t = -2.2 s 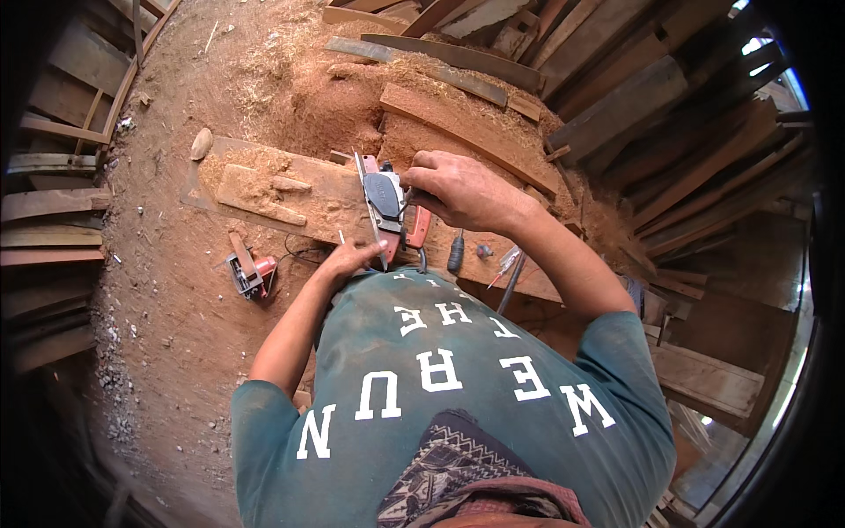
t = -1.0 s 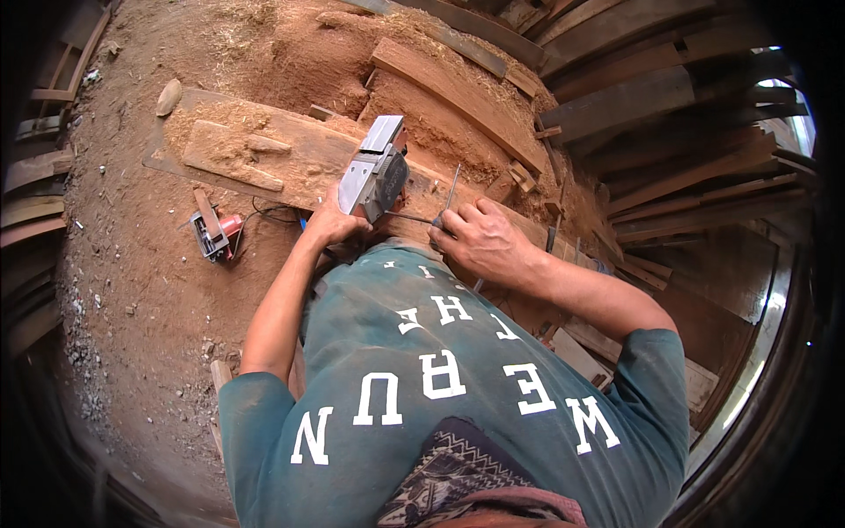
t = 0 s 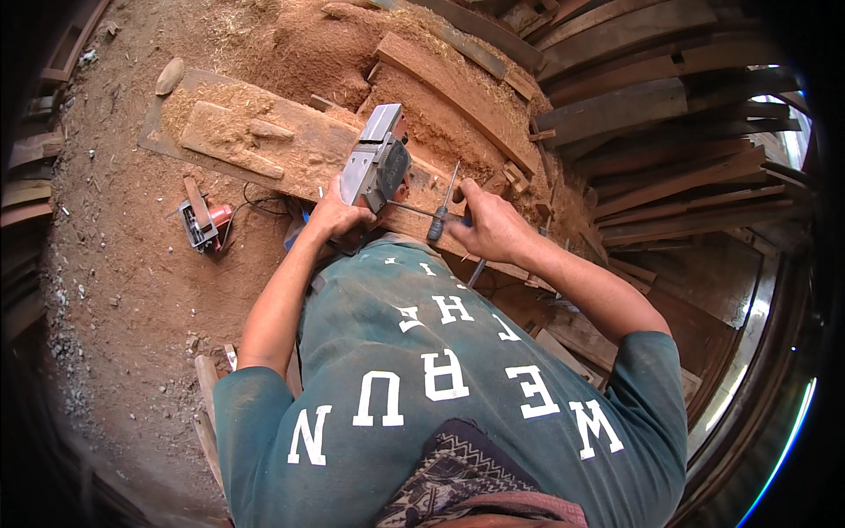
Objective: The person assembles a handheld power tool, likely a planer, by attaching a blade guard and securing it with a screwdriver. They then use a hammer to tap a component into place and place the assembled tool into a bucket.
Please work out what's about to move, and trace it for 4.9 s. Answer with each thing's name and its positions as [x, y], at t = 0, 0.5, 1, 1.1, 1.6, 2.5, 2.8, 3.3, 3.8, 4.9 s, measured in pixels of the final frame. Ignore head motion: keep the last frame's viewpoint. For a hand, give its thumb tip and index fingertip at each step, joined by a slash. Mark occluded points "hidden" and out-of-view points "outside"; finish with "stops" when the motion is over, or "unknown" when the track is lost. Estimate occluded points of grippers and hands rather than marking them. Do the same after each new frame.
electric hand planer: [376, 164] [378, 164] [379, 164] [379, 164] [379, 164] [379, 161] [377, 164] [377, 160] [359, 170] [382, 177]
blue and black screwdriver: [436, 215] [433, 215] [432, 214] [433, 215] [434, 215] [432, 219] [431, 217] [436, 212] [443, 168] [465, 193]
left hand: [370, 218]/[342, 173] [372, 218]/[341, 173] [374, 219]/[344, 172] [373, 220]/[343, 172] [375, 219]/[343, 169] [372, 219]/[341, 169] [370, 218]/[341, 173] [369, 215]/[343, 171] [352, 219]/[343, 177] [400, 182]/[374, 118]
right hand: [458, 226]/[457, 207] [454, 238]/[456, 220] [469, 235]/[454, 211] [461, 232]/[451, 209] [462, 241]/[452, 220] [449, 234]/[451, 231] [447, 229]/[443, 226] [453, 221]/[449, 212] [451, 191]/[459, 173] [474, 215]/[479, 194]

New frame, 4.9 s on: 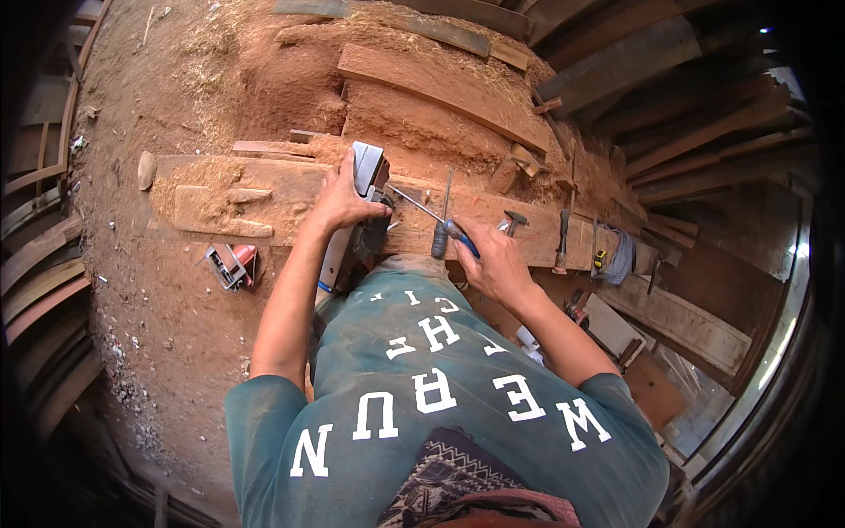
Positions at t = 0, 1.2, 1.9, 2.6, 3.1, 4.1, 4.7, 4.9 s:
left hand: [383, 213]/[344, 150] [381, 211]/[359, 147] [382, 211]/[363, 148] stops
right hand: [457, 245]/[460, 220] [464, 245]/[444, 220] [454, 233]/[458, 224] [453, 242]/[452, 221] [450, 237]/[440, 219] [451, 234]/[437, 222] [444, 233]/[428, 220] [440, 233]/[427, 221]

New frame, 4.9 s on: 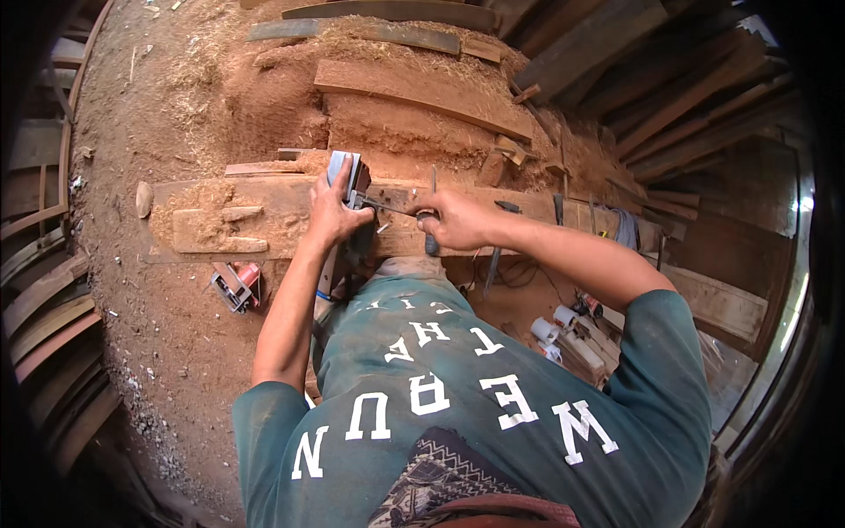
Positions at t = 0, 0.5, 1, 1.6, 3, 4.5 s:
electric hand planer: [349, 214] [343, 215] [344, 218] [338, 230] stops
blue and black screwdriver: [415, 214] [434, 209] [431, 210] [404, 314] [410, 304] [465, 281]
file with gray ribbed handle: [432, 238] [432, 238] [430, 221] [408, 300] [429, 278] [495, 269]
dark-handled hammer: [495, 257] [495, 257] [495, 257] [495, 257] [506, 216] [514, 239]
small plastic packet with red wire: hidden [491, 223] [491, 223] [491, 223] [480, 216] [538, 291]
left hand: [365, 213]/[347, 156] [362, 214]/[337, 159] [350, 214]/[331, 180] [405, 298]/[410, 298] [432, 274]/[428, 275] [487, 273]/[486, 261]
right hand: [422, 224]/[410, 215] [430, 224]/[445, 217] [416, 229]/[429, 224] [475, 247]/[471, 238] [481, 223]/[493, 213] [540, 297]/[539, 295]

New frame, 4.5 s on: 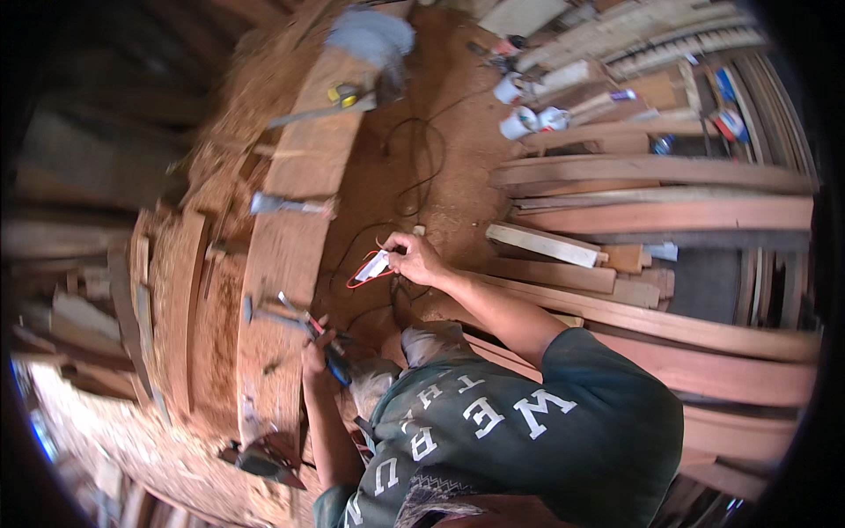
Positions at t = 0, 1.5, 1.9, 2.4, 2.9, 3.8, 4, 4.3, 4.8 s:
blue and black screwdriver: [333, 366] [480, 126] [504, 87] [531, 86] [511, 95] [511, 91] [513, 86] [518, 84] [522, 88]
file with gray ribbed handle: [321, 335] [499, 112] [518, 82] [532, 85] [510, 98] [509, 95] [511, 88] [518, 87] [519, 89]
dark-handled hammer: [281, 319] [510, 66] [530, 53] [535, 61] [509, 76] [508, 78] [512, 71] [519, 74] [540, 91]
small plastic packet with red wire: [374, 267] [560, 149] [562, 124] [546, 89] [515, 85] [510, 93] stops
left hand: [332, 334]/[326, 318] [513, 124]/[507, 124] [526, 92]/[522, 93] [543, 91]/[540, 93] [522, 98]/[519, 102] [522, 94]/[509, 98] [524, 88]/[517, 93] [530, 87]/[525, 93] [530, 92]/[525, 96]
right hand: [388, 257]/[387, 254] [571, 151]/[572, 151] [571, 125]/[573, 126] [555, 89]/[556, 88] [521, 83]/[522, 81] [511, 89]/[509, 88] [514, 86]/[512, 90] [518, 90]/[510, 93] [536, 103]/[535, 106]

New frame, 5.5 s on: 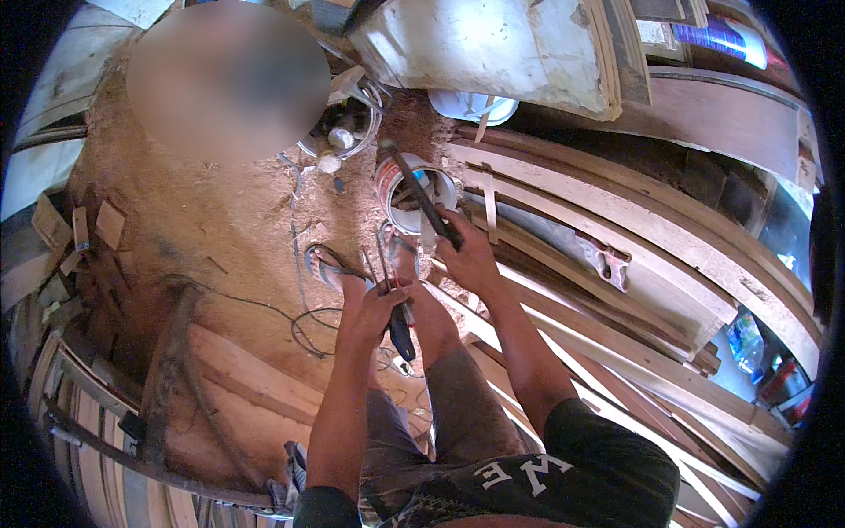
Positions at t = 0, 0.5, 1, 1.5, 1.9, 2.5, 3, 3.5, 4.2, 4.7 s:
blue and black screwdriver: [393, 317] [406, 262] [414, 267] [423, 220] hidden hidden hidden hidden hidden hidden
file with gray ribbed handle: [400, 327] [398, 262] [412, 257] hidden hidden hidden hidden hidden hidden hidden
dark-handled hammer: [420, 195] [473, 230] [441, 226] [445, 231] [451, 221] hidden hidden hidden hidden hidden
left hand: [406, 287]/[406, 283] [417, 237]/[420, 233] [425, 236]/[432, 235] [416, 237]/[403, 233] [339, 343]/[332, 334] [394, 401]/[348, 395] [369, 424]/[354, 406] [472, 399]/[479, 384] [513, 382]/[515, 367] [497, 412]/[494, 403]
right hand: [440, 240]/[443, 212] [482, 272]/[486, 257] [430, 261]/[439, 249] [441, 264]/[450, 253] [460, 248]/[474, 225] [365, 236]/[360, 221] [448, 257]/[450, 252] [281, 283]/[278, 280] [299, 391]/[304, 388] [361, 448]/[356, 439]

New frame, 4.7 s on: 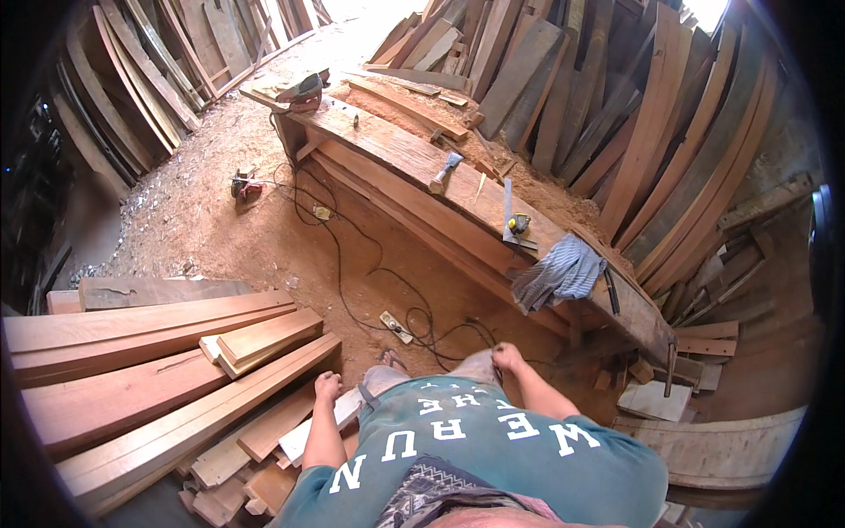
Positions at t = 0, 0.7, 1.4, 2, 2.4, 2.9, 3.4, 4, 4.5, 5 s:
wide chisel with wooden handle: [445, 172] [445, 172] [451, 170] [492, 215] [421, 316] [370, 356] [402, 402] [454, 442] [490, 503] hidden
small metal router bit: [355, 121] [355, 121] [355, 121] [357, 123] [376, 150] [389, 186] [425, 231] [499, 359] [522, 462] outside
left hand: [340, 376]/[335, 370] [339, 388]/[340, 389] [333, 185]/[324, 183] [354, 136]/[349, 139] [375, 160]/[373, 161] [386, 197]/[386, 197] [417, 232]/[415, 230] [479, 342]/[481, 341] [502, 433]/[504, 438] [535, 463]/[538, 472]
right hand: [494, 354]/[493, 353] [450, 222]/[457, 221] [445, 187]/[453, 195] [479, 237]/[486, 249] [422, 320]/[420, 324] [375, 358]/[369, 358] [406, 399]/[402, 397] [444, 416]/[438, 421] [501, 441]/[504, 445] [524, 518]/[517, 521]

